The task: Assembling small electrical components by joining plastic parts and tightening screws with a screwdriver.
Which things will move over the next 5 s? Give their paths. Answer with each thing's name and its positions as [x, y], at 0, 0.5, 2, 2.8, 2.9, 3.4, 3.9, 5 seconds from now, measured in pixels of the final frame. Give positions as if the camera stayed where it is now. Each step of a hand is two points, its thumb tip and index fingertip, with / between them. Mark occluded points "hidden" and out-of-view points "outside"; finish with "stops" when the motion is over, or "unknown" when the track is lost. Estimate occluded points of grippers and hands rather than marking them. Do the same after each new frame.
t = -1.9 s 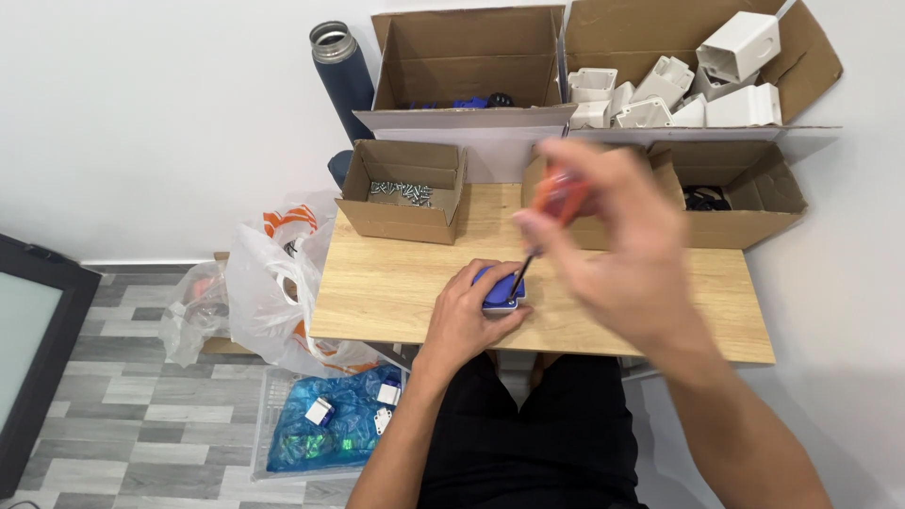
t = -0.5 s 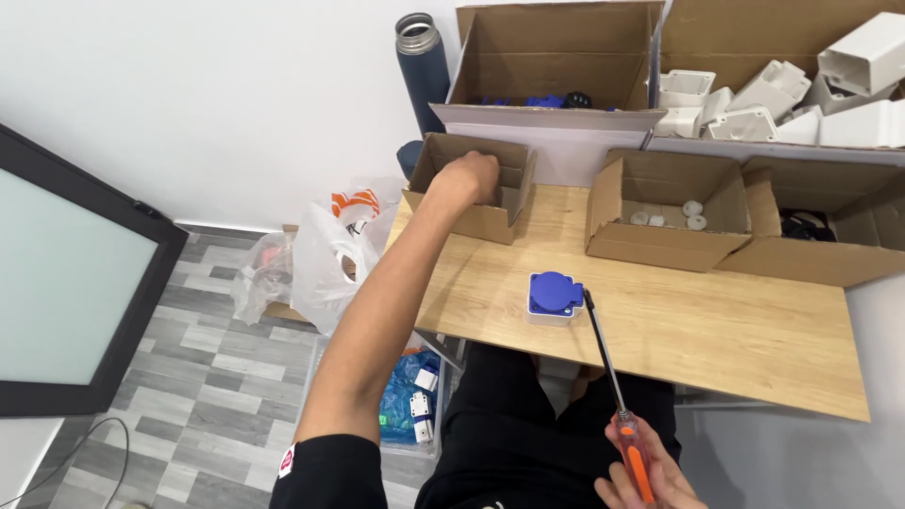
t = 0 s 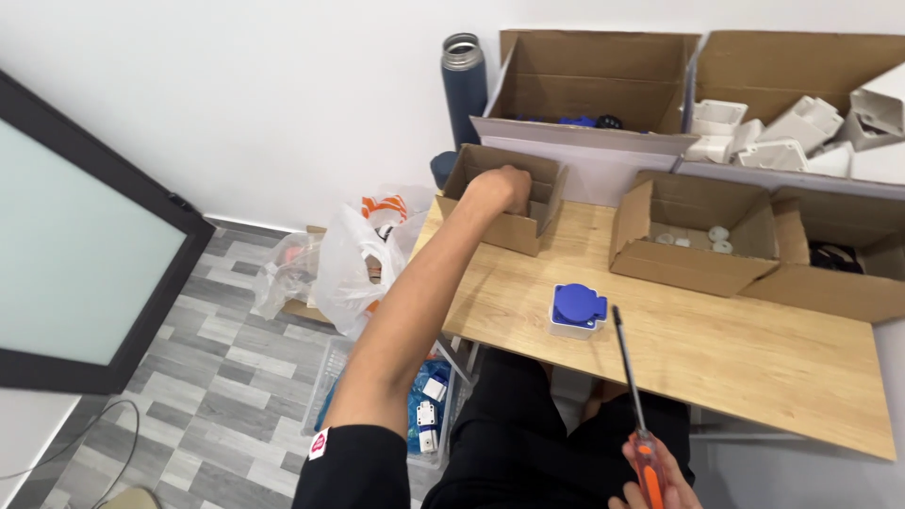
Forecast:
orange-handled screwdriver: [642, 431] hidden [649, 438] [635, 396] [607, 391] [533, 371] [505, 207] [575, 231]
small silver screw: hidden hidden [524, 351] [572, 429] [579, 441] [515, 457] [567, 297] [575, 301]
left hand: [519, 217]/[515, 197] [518, 184]/[531, 180] [526, 356]/[534, 348] [593, 439]/[607, 394] [590, 429]/[593, 354] [545, 383]/[556, 306] [519, 211]/[447, 102] [597, 257]/[589, 171]

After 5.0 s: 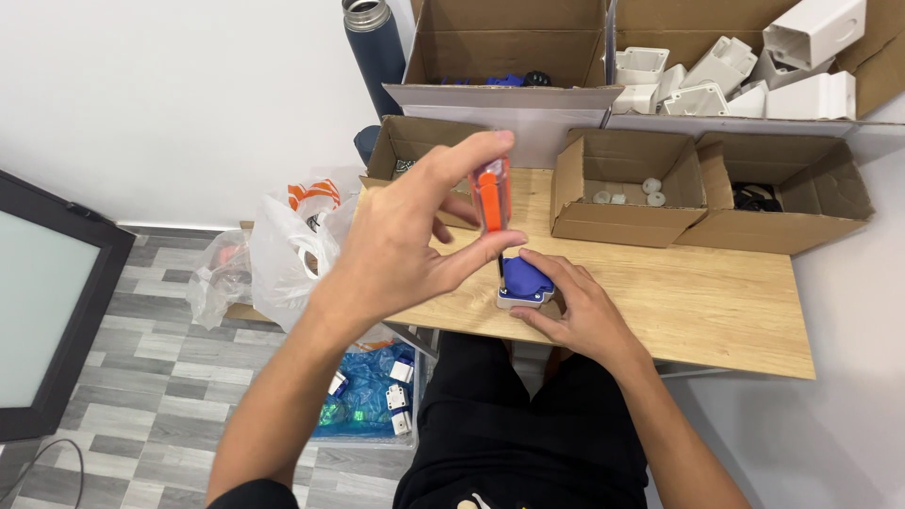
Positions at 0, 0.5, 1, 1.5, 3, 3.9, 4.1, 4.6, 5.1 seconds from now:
orange-handled screwdriver: [493, 215] [488, 223] [482, 239] [496, 252] [504, 241] [511, 274] [506, 273] [512, 249] [509, 240]
left hand: [521, 240]/[499, 147] [487, 196]/[458, 187] [425, 228]/[493, 196] [472, 210]/[488, 239] [540, 183]/[512, 189] [575, 213]/[553, 190] [481, 226]/[526, 246] [587, 180]/[527, 167] [463, 225]/[514, 232]

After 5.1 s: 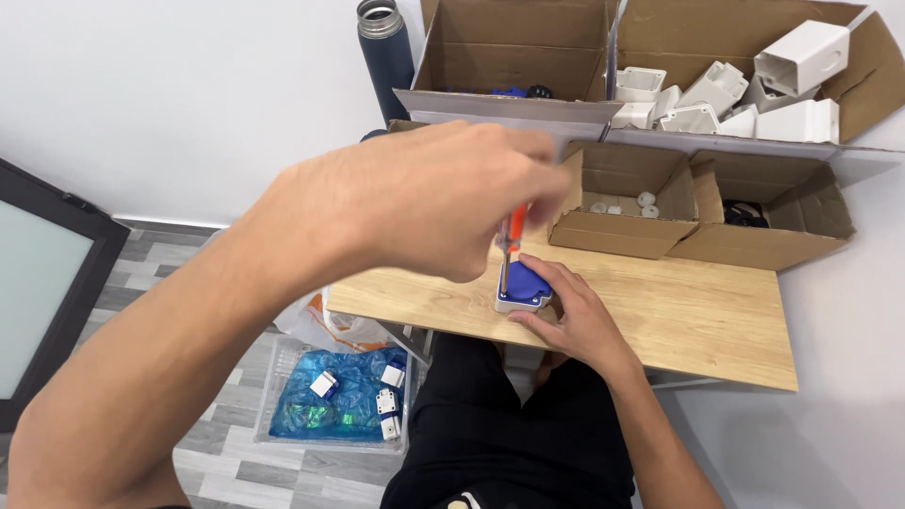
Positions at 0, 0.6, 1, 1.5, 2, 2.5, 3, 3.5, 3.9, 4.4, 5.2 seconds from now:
orange-handled screwdriver: [512, 238] [513, 256] [507, 224] [515, 247] [506, 257] [515, 242] [517, 221] [524, 218] [507, 221] [537, 230] [433, 122]
left hand: [469, 221]/[517, 230] [492, 227]/[519, 234] [550, 196]/[518, 177] [487, 235]/[519, 246] [546, 208]/[515, 190] [488, 222]/[521, 231] [536, 224]/[546, 158] [524, 199]/[566, 171] [491, 198]/[525, 160] [541, 256]/[574, 184] [448, 122]/[403, 55]

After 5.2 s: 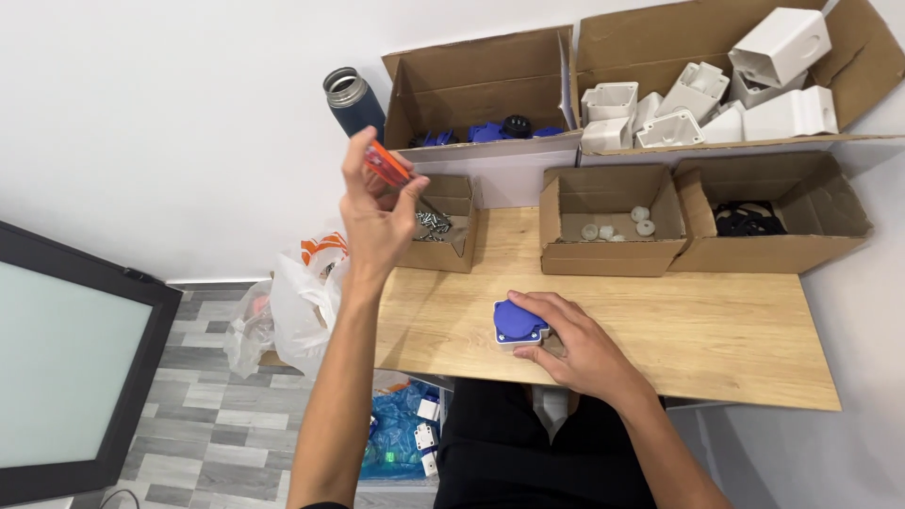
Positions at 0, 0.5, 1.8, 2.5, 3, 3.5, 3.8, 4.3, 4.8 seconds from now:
orange-handled screwdriver: [406, 182] [409, 183] [342, 272] [421, 370] [429, 377] [436, 381] [440, 385] [439, 390] [370, 398]
small silver screw: hidden hidden [485, 280] [542, 388] [560, 400] [564, 407] [568, 405] [565, 405] [509, 397]
left hand: [423, 178]/[364, 129] [427, 184]/[377, 133] [323, 263]/[215, 259] [405, 364]/[332, 344] [410, 369]/[342, 349] [418, 372]/[348, 351] [425, 375]/[350, 360] [403, 380]/[349, 366] [332, 389]/[276, 383]
right hand: [516, 355]/[511, 297] [515, 357]/[510, 298] [532, 338]/[545, 290] [554, 400]/[550, 383] [573, 409]/[576, 402] [574, 418]/[578, 411] [577, 415]/[583, 409] [575, 413]/[578, 413] [545, 357]/[502, 321]

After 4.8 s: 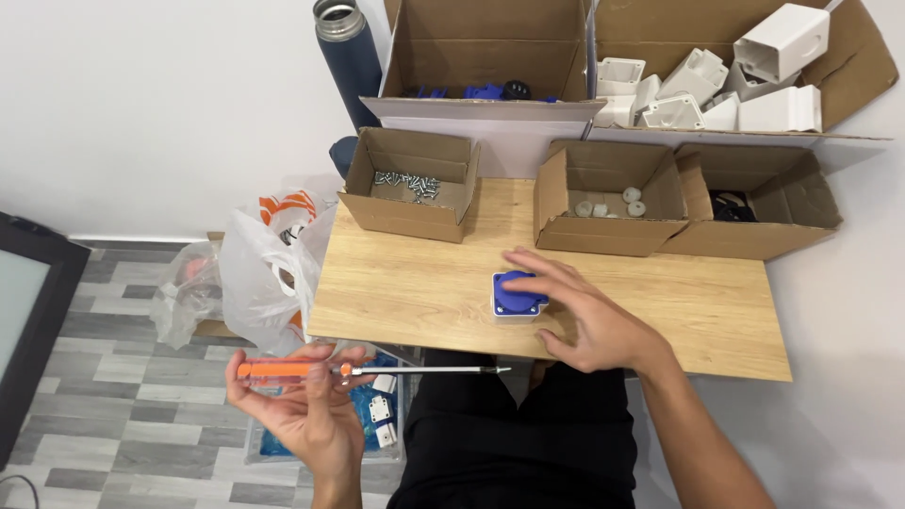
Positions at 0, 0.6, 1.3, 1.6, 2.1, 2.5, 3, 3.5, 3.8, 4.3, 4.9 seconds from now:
orange-handled screwdriver: [356, 370] [346, 364] [486, 283] [524, 274] [554, 260] [554, 282] [553, 310] [562, 294] [553, 261] [557, 296] [552, 286]
white socket with blue lid: [518, 294] [535, 304] [541, 304] stops
small silver screw: [505, 369] [495, 367] [547, 317] [549, 318] [562, 318] [564, 324] [554, 329] [557, 331] [549, 328] [549, 329] [542, 323]
left hand: [315, 360]/[244, 354] [308, 352]/[220, 344] [515, 296]/[457, 219] [554, 291]/[528, 219] [601, 257]/[558, 211] [489, 258]/[547, 278] [630, 233]/[574, 184] [520, 267]/[566, 292] [597, 267]/[592, 213] [574, 252]/[569, 261] [642, 218]/[581, 180]
right hand: [541, 329]/[504, 292] [506, 354]/[544, 277] [517, 339]/[543, 266] [518, 338]/[543, 269] stops

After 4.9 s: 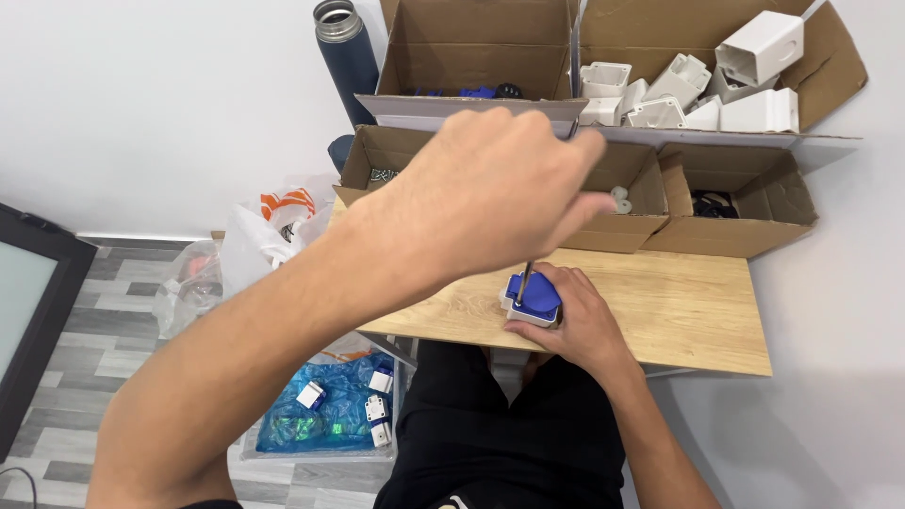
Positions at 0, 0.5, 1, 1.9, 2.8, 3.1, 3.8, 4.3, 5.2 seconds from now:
orange-handled screwdriver: [527, 269] [529, 247] hidden hidden hidden [537, 247] [536, 265] [572, 222] [542, 214]
left hand: [610, 204]/[556, 169] [489, 229]/[533, 241] [526, 236]/[565, 228] [575, 239]/[573, 226] [533, 269]/[562, 248] [521, 263]/[551, 236] [516, 287]/[545, 267] [604, 238]/[608, 188] [565, 232]/[556, 155]

